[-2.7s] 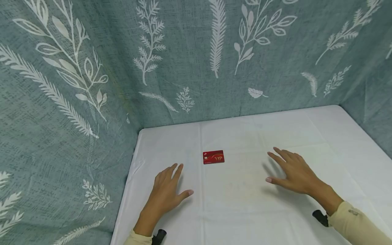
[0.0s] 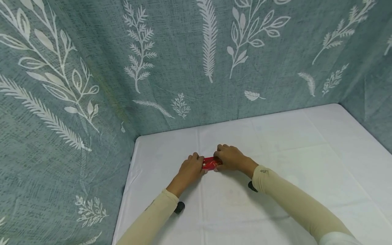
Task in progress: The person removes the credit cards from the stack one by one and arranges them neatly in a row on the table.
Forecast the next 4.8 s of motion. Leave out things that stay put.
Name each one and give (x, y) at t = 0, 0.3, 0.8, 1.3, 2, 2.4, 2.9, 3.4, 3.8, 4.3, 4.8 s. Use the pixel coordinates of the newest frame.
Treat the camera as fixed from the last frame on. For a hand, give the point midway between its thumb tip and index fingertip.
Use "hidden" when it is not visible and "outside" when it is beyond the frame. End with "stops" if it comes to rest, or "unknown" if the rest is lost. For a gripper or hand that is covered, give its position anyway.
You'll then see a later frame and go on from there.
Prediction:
red VIP card: (212, 163) (211, 163) (211, 164) (211, 163) (210, 166) (209, 170) (207, 176) (205, 180) (204, 183) (201, 187) (198, 188)
left hand: (197, 164) (197, 165) (197, 164) (197, 163) (195, 168) (194, 172) (193, 177) (191, 181) (190, 185) (187, 187) (185, 188)
right hand: (207, 163) (207, 163) (205, 162) (206, 162) (205, 165) (204, 168) (203, 174) (203, 178) (202, 181) (199, 184) (197, 185)

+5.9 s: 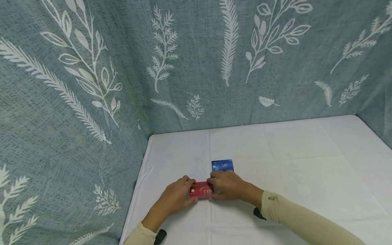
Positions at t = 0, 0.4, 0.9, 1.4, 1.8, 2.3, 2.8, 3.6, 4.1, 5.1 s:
red VIP card: (202, 190) (199, 191) (197, 191) (195, 192) stops
left hand: (188, 189) (186, 189) (184, 190) (182, 191) stops
right hand: (200, 188) (198, 188) (196, 189) (195, 190) stops

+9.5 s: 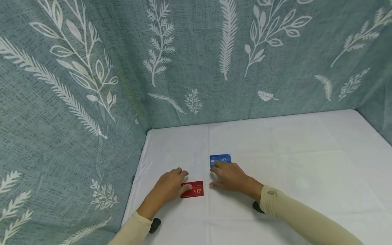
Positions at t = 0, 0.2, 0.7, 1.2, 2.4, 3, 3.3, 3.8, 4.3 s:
left hand: (182, 179) (183, 177) (184, 169) (190, 163) (205, 159) stops
right hand: (202, 176) (207, 173) (216, 162) (218, 158) stops

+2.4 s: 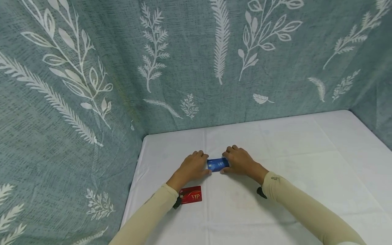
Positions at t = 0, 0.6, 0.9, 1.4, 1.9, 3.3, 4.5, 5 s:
left hand: (202, 163) (203, 164) (204, 163) (204, 164) (204, 163) (204, 164) (202, 170) (201, 173)
right hand: (214, 162) (214, 164) (213, 163) (213, 163) (213, 163) (213, 163) (212, 168) (211, 170)

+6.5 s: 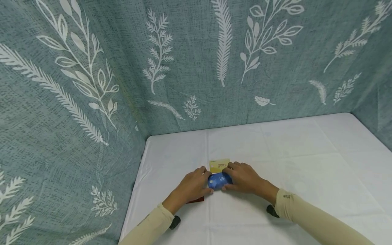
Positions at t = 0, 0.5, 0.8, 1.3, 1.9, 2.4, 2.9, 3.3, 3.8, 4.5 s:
blue VIP card: (220, 181) (218, 183) (218, 185) (218, 187) stops
left hand: (204, 180) (203, 183) (202, 185) (203, 187) stops
right hand: (214, 178) (213, 181) (213, 182) (212, 184) stops

